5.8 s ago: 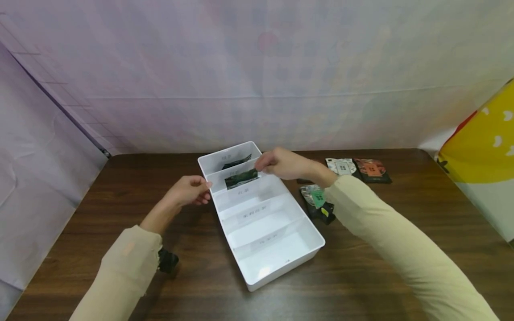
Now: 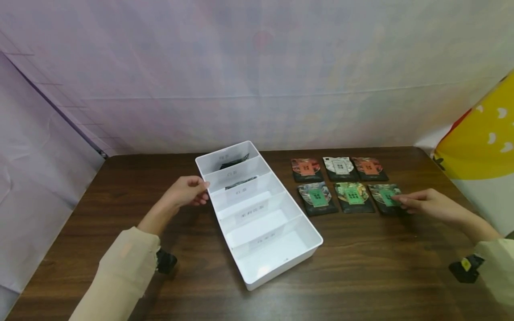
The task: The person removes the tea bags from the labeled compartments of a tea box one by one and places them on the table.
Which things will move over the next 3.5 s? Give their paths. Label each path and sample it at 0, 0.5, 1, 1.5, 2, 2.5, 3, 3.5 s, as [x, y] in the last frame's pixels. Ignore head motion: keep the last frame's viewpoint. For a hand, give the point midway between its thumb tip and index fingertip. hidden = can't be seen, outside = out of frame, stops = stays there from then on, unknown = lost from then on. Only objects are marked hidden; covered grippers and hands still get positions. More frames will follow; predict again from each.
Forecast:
right hand: [400, 198] [399, 192] [391, 182] [378, 176] [360, 169] [343, 163] [327, 159] unknown

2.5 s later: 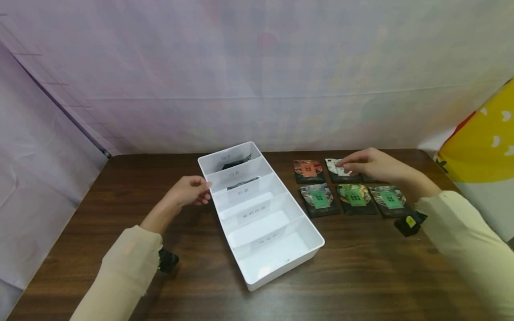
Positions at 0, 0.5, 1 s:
right hand: [345, 165] [330, 161] unknown

